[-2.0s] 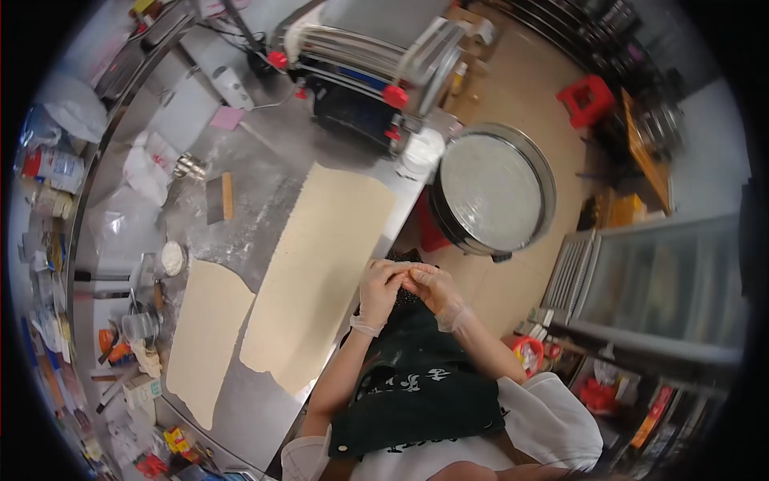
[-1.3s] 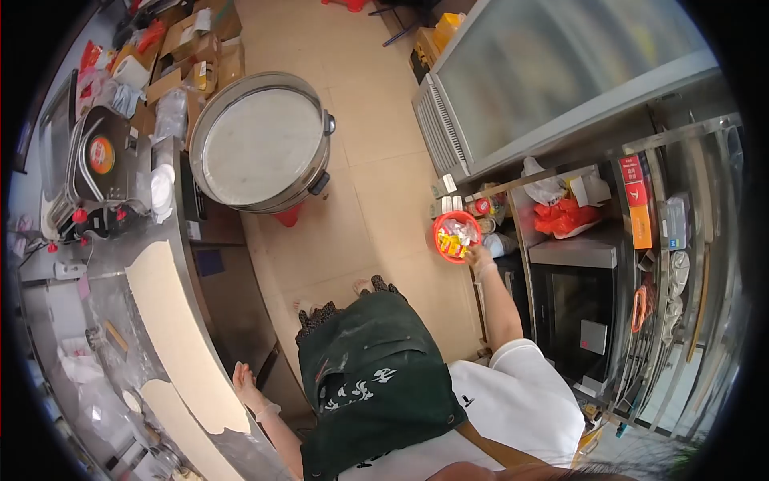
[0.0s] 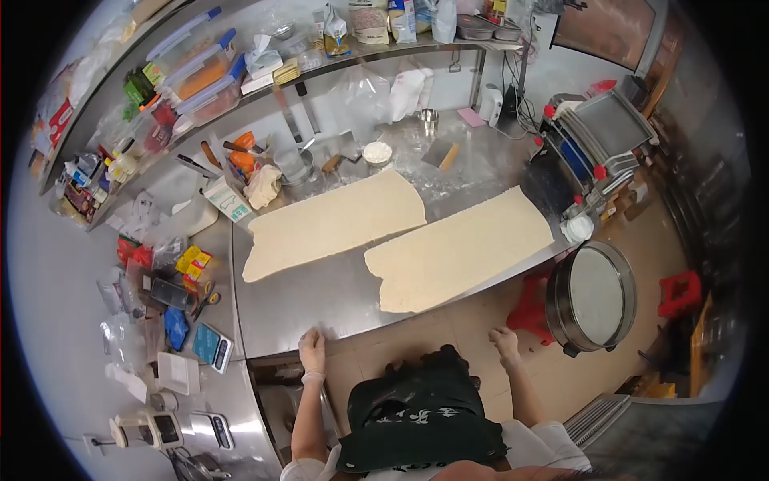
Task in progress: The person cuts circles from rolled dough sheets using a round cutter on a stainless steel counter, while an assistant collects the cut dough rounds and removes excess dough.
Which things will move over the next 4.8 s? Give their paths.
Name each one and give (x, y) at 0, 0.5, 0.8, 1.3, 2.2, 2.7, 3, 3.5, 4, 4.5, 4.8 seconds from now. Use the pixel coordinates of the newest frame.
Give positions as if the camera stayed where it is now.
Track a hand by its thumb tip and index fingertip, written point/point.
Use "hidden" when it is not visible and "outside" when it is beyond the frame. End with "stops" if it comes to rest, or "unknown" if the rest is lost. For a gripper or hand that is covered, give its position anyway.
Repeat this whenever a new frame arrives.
round metal ring cutter: (428, 121) (428, 121) (428, 121) (427, 136) (313, 287) (263, 265) (255, 263) (256, 266) (254, 265) stops
left hand: (323, 339)/(314, 329) (351, 265)/(336, 251) (351, 267)/(337, 253) (350, 268)/(338, 253) (261, 282)/(247, 270) (255, 284)/(236, 273) (243, 284)/(227, 275) (243, 285)/(226, 273) (256, 247)/(250, 237) (256, 246)/(253, 238) (241, 266)/(232, 256)
right hand: (492, 332)/(491, 330) (444, 147)/(441, 152) (441, 125)/(439, 130) (429, 135)/(427, 141) (319, 276)/(324, 272) (269, 254)/(273, 254) (259, 253)/(263, 255) (260, 255)/(264, 255) (236, 265)/(236, 256) (244, 264)/(240, 253) (261, 255)/(258, 247)

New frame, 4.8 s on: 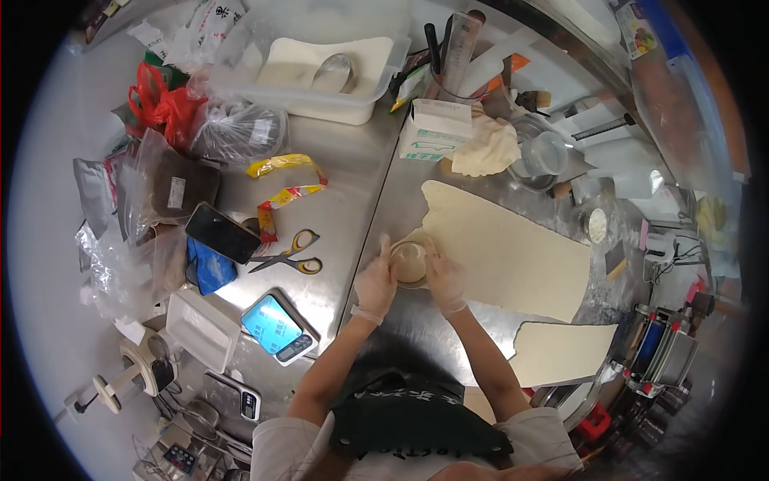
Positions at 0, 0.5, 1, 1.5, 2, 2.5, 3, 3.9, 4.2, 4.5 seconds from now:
round metal ring cutter: (410, 262) (411, 262) (458, 213) (458, 209) (457, 209) (455, 210) (454, 210) (491, 224) stops
left hand: (394, 263)/(386, 238) (395, 258)/(398, 236) (432, 230)/(436, 214) (433, 231)/(436, 208) (477, 218)/(481, 202) (490, 222)/(494, 197) (444, 196)/(457, 177) (455, 231)/(463, 203) (457, 229)/(462, 201) (532, 230)/(533, 206)
right hand: (430, 261)/(429, 242) (426, 263)/(429, 242) (478, 215)/(482, 200) (478, 211)/(481, 195) (452, 207)/(467, 180) (447, 194)/(463, 182) (469, 215)/(476, 199) (512, 227)/(515, 213) (509, 228)/(515, 214) (482, 221)/(491, 194)

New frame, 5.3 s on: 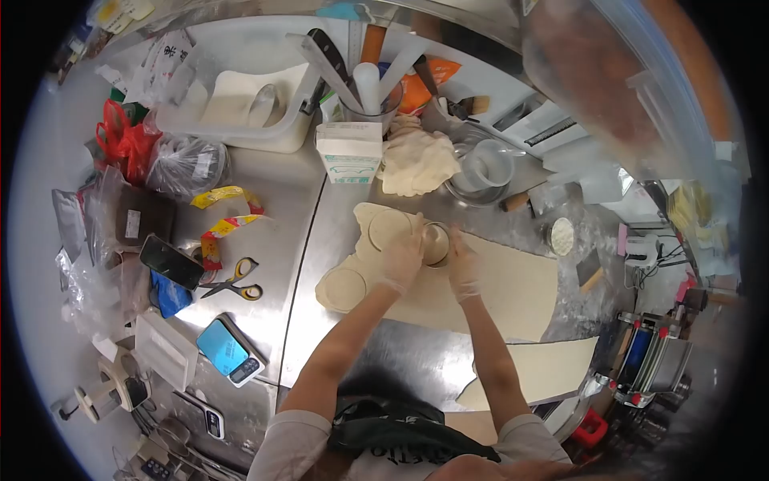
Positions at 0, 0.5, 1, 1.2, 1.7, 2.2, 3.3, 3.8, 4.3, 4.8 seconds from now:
round metal ring cutter: (433, 244) (430, 245) (389, 278) (387, 278) (387, 279) hidden (386, 278) (425, 304) stops
left hand: (418, 238)/(419, 214) (410, 233)/(410, 212) (329, 270)/(330, 256) (327, 272)/(329, 260) (339, 277)/(337, 265) (421, 286)/(415, 267) (372, 269)/(367, 250) (373, 283)/(370, 271) (430, 313)/(431, 293) (452, 310)/(453, 287)
right hand: (450, 247)/(457, 222) (451, 246)/(455, 226) (411, 280)/(412, 262) (408, 279)/(409, 262) (404, 281)/(410, 259) (366, 285)/(369, 255) (409, 278)/(409, 259) (446, 304)/(448, 289) (418, 308)/(430, 284) (398, 301)/(413, 278)

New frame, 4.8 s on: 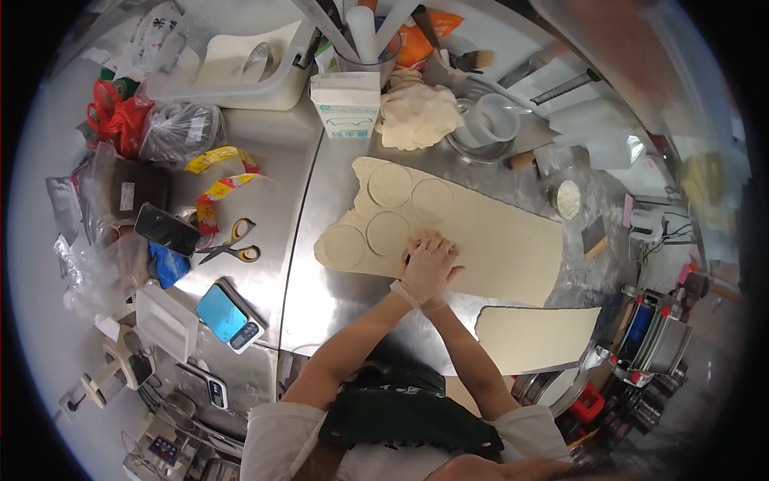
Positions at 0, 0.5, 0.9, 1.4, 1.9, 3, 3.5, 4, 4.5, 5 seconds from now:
round metal ring cutter: (426, 263) (425, 263) (426, 264) (476, 216) (474, 217) (473, 216) (473, 214) (467, 260) stops
left hand: (455, 269)/(456, 245) (412, 262)/(410, 240) (412, 258)/(411, 239) (421, 235)/(420, 221) (452, 232)/(451, 215) (455, 213)/(462, 186) (451, 208)/(450, 185) (427, 236)/(424, 220) (492, 267)/(492, 253) (499, 258)/(497, 243)
right hand: (400, 259)/(414, 235) (443, 262)/(445, 242) (443, 260)/(446, 242) (494, 221)/(497, 206) (482, 218)/(494, 195) (488, 215)/(491, 198) (494, 216)/(495, 200) (486, 257)/(488, 242) (456, 265)/(467, 239) (449, 257)/(456, 234)

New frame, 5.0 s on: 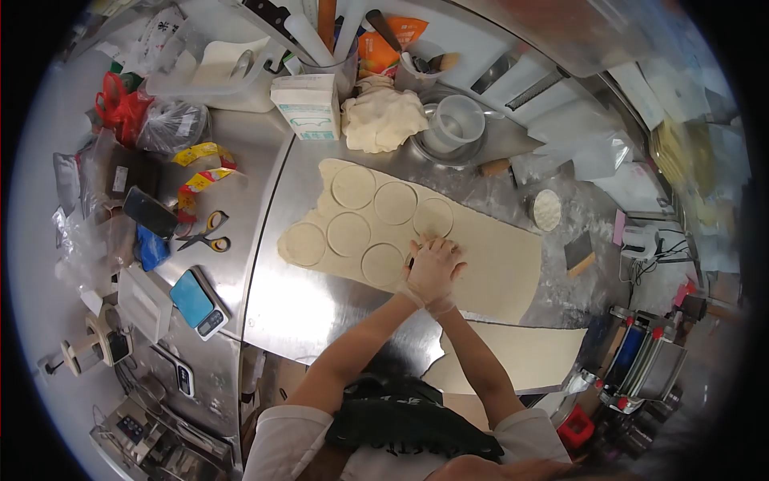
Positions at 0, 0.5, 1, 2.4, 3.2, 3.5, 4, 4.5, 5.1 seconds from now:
round metal ring cutter: (426, 264) (425, 264) (453, 254) hidden (474, 233) (473, 233) (468, 272) stops
left hand: (460, 264)/(458, 248) (418, 255)/(430, 233) (410, 244)/(407, 229) (507, 237)/(504, 214) (457, 228)/(461, 207) (464, 224)/(466, 207) (430, 246)/(428, 236) (428, 255)/(427, 245) (501, 283)/(501, 261)
right hand: (410, 261)/(418, 238) (441, 269)/(448, 253) (472, 253)/(475, 240) (456, 226)/(467, 199) (492, 229)/(496, 215) (491, 231)/(494, 215) (488, 272)/(491, 259) (483, 277)/(488, 262) (452, 270)/(459, 250)

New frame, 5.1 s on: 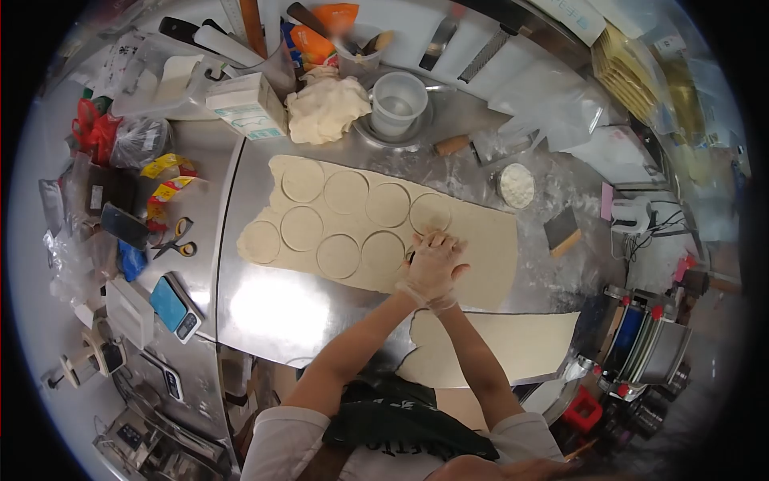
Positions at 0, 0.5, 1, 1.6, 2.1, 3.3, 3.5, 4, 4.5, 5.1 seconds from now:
round metal ring cutter: (428, 263) (428, 264) (429, 261) (473, 226) hidden (472, 227) (475, 226) (467, 269) hidden hidden
left hand: (465, 269)/(464, 244) (412, 259)/(407, 234) (414, 258)/(415, 234) (418, 247)/(413, 233) (499, 234)/(499, 208) (458, 223)/(463, 197) (448, 219)/(449, 197) (423, 248)/(420, 235) (505, 273)/(504, 254) (483, 261)/(485, 240)
right hand: (413, 257)/(419, 236) (447, 257)/(448, 238) (448, 258)/(450, 241) (490, 229)/(494, 215) (461, 227)/(472, 201) (488, 231)/(492, 210) (495, 239)/(499, 216) (487, 270)/(490, 252) (454, 269)/(462, 246) (473, 263)/(478, 246)

